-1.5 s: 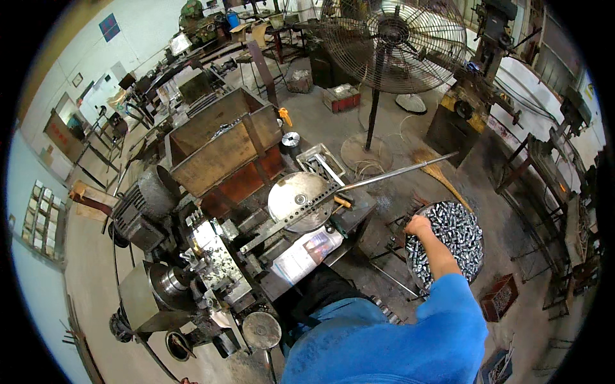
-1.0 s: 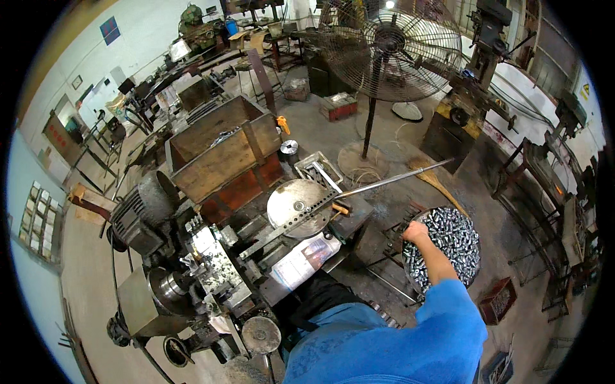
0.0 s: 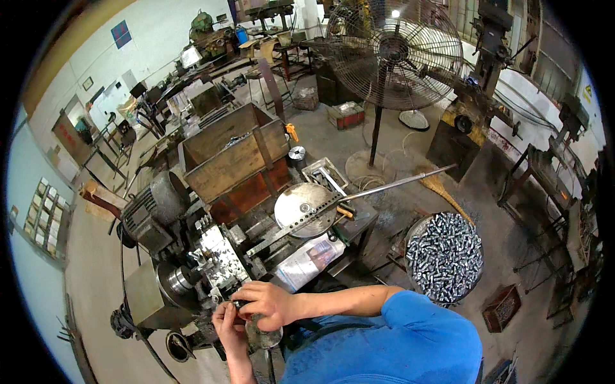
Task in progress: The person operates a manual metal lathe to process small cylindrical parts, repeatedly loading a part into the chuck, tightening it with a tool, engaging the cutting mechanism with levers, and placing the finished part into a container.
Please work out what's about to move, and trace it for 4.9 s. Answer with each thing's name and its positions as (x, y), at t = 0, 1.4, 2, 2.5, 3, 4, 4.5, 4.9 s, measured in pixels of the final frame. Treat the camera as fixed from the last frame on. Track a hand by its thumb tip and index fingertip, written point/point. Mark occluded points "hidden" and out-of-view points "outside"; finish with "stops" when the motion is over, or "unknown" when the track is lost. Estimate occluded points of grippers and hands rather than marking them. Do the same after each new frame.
long shiny steel feed lever: (399, 182) (399, 182) (399, 182) (399, 186) (405, 252) (398, 185) stops
long dark curved chuck lever: (159, 360) outside outside stops
small metal cylinder: (235, 305) hidden (208, 268) (208, 268) (208, 268) (208, 268) hidden hidden
left hand: (226, 305)/(234, 307) outside (234, 356)/(225, 354) (226, 367)/(219, 363) outside/(238, 382) (232, 354)/(226, 355) (155, 379)/(152, 376) outside
right hand: (261, 323)/(246, 313) (192, 280)/(192, 274) (257, 233)/(249, 224) (394, 193)/(396, 184) (393, 256)/(398, 248) (371, 194)/(368, 178) (203, 287)/(201, 280) (198, 292)/(193, 283)

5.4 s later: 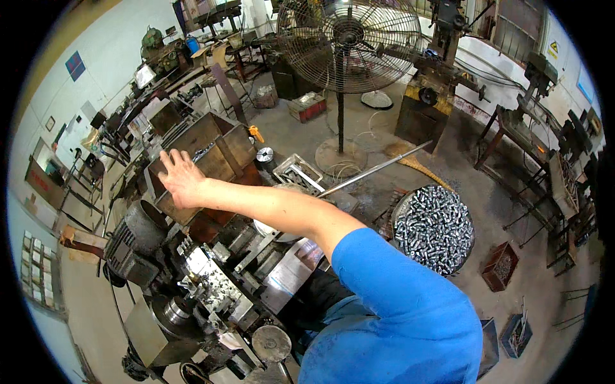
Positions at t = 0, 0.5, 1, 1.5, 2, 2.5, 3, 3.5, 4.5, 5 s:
long shiny steel feed lever: (377, 167) (377, 167) (377, 167) (377, 167) (377, 167) (377, 167) (377, 167) (377, 167) (377, 167) (385, 187)
small metal cylinder: hidden hidden hidden hidden (348, 230) (257, 321) (188, 289) (190, 291) stops
left hand: outside outside outside outside (221, 378)/(216, 373) (242, 333)/(259, 336) outside outside (242, 377)/(238, 374) outside
right hand: (178, 199)/(170, 181) (388, 207)/(390, 196) (408, 210)/(411, 207) (405, 206)/(409, 198) (360, 235)/(346, 229) (279, 338)/(254, 336) (206, 309)/(200, 302) (192, 306)/(191, 299) (301, 221)/(291, 212) (388, 190)/(389, 185)

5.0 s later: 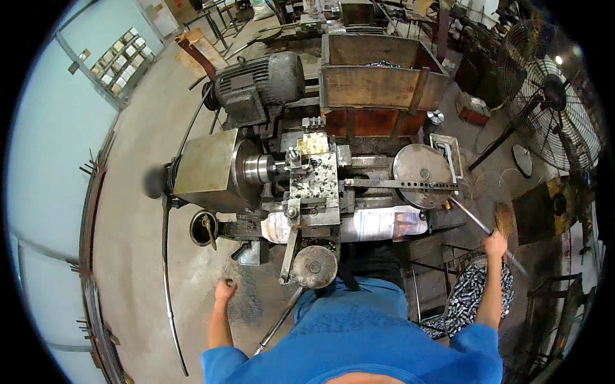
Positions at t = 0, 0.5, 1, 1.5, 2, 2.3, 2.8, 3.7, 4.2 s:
long shiny steel feed lever: (491, 235) (465, 284) (489, 238) (501, 216) (498, 212) stops
long dark curved chuck lever: (166, 278) (166, 278) (166, 278) (166, 278) (166, 278) (169, 280) (184, 279) (175, 243) (173, 270)
left hand: (235, 285)/(231, 281) (244, 283)/(240, 278) (240, 261)/(232, 252) (249, 256)/(241, 254) (209, 249)/(206, 243) (169, 278)/(170, 283) (193, 281)/(192, 282) (191, 267)/(192, 267) (184, 269)/(184, 270)
right hand: (488, 240)/(492, 236) (456, 282)/(465, 277) (487, 239)/(493, 235) (487, 213)/(495, 201) (307, 187)/(298, 169) (280, 185)/(278, 179) (293, 172)/(295, 162) (466, 272)/(472, 267) (466, 271)/(470, 269)

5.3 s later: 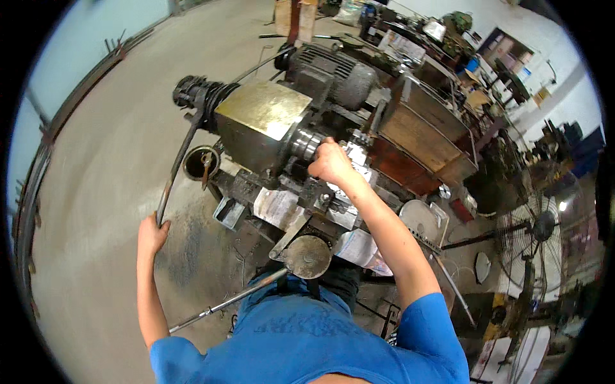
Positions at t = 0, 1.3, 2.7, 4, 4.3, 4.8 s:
long dark curved chuck lever: (160, 213) (134, 195) (134, 195) (159, 201) (163, 189) (164, 167)
small metal cylinder: (324, 148) (306, 154) (306, 154) hidden (404, 111) hidden
left hand: (167, 223)/(158, 218) (213, 208)/(214, 202) (226, 211)/(215, 207) (168, 208)/(158, 215) (173, 197)/(171, 197) (169, 189)/(167, 191)
right hand: (317, 168)/(321, 160) (446, 283)/(454, 273) (442, 283)/(453, 277) (319, 169)/(320, 162) (408, 131)/(415, 124) (418, 284)/(428, 274)

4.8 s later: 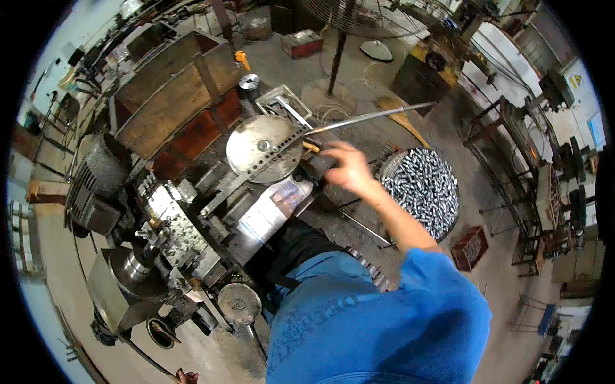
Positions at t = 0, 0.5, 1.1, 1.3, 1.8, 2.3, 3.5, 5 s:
long shiny steel feed lever: (370, 115) (370, 115) (370, 115) (370, 115) (370, 115) (370, 115) (370, 115) (382, 196)
long dark curved chuck lever: (161, 369) (165, 372) (169, 374) (176, 375) (177, 371) (188, 377) outside outside
small metal cylinder: hidden hidden hidden hidden (271, 170) hidden (155, 240) (155, 240)
left hand: (178, 370)/(181, 370) (175, 370)/(179, 369) (176, 371)/(180, 370) (178, 369)/(181, 368) (181, 368)/(184, 367) (201, 376)/(196, 380) (191, 353)/(185, 352) (229, 340)/(225, 338)
right hand: (331, 173)/(326, 154) (389, 187)/(392, 181) (386, 180)/(389, 174) (395, 173)/(397, 171) (282, 178)/(266, 172) (160, 248)/(157, 239) (171, 210)/(164, 204) (371, 198)/(377, 188)

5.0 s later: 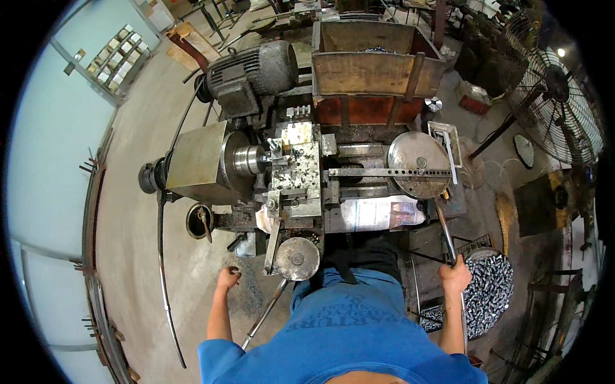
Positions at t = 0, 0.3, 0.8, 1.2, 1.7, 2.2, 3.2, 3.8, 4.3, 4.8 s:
long shiny steel feed lever: (455, 272) (492, 212) (495, 207) stops
long dark curved chuck lever: (161, 274) (161, 274) (161, 274) (161, 274) (175, 265) (178, 255) (163, 248) (171, 256) (179, 256) (185, 277)
small metal cylinder: (268, 158) (268, 158) (268, 158) (268, 158) (286, 123) (309, 83) hidden hidden hidden hidden
small metal cylinder: hidden hidden hidden hidden hidden hidden hidden hidden (354, 168) (260, 157)
left hand: (239, 274)/(237, 270) (230, 250)/(223, 244) (248, 245)/(239, 247) (227, 250)/(222, 245) (186, 267)/(179, 273) (189, 261)/(190, 261) (176, 257)/(175, 251) (181, 259)/(183, 258) (187, 258)/(188, 259) (195, 286)/(186, 284)
right hand: (448, 267)/(457, 263) (483, 216)/(492, 207) (455, 200)/(462, 185) (292, 177)/(286, 160) (272, 174)/(271, 168) (310, 101)/(315, 96) (456, 264)/(464, 264) (472, 261)/(473, 262) (379, 189)/(360, 173) (270, 169)/(272, 162)

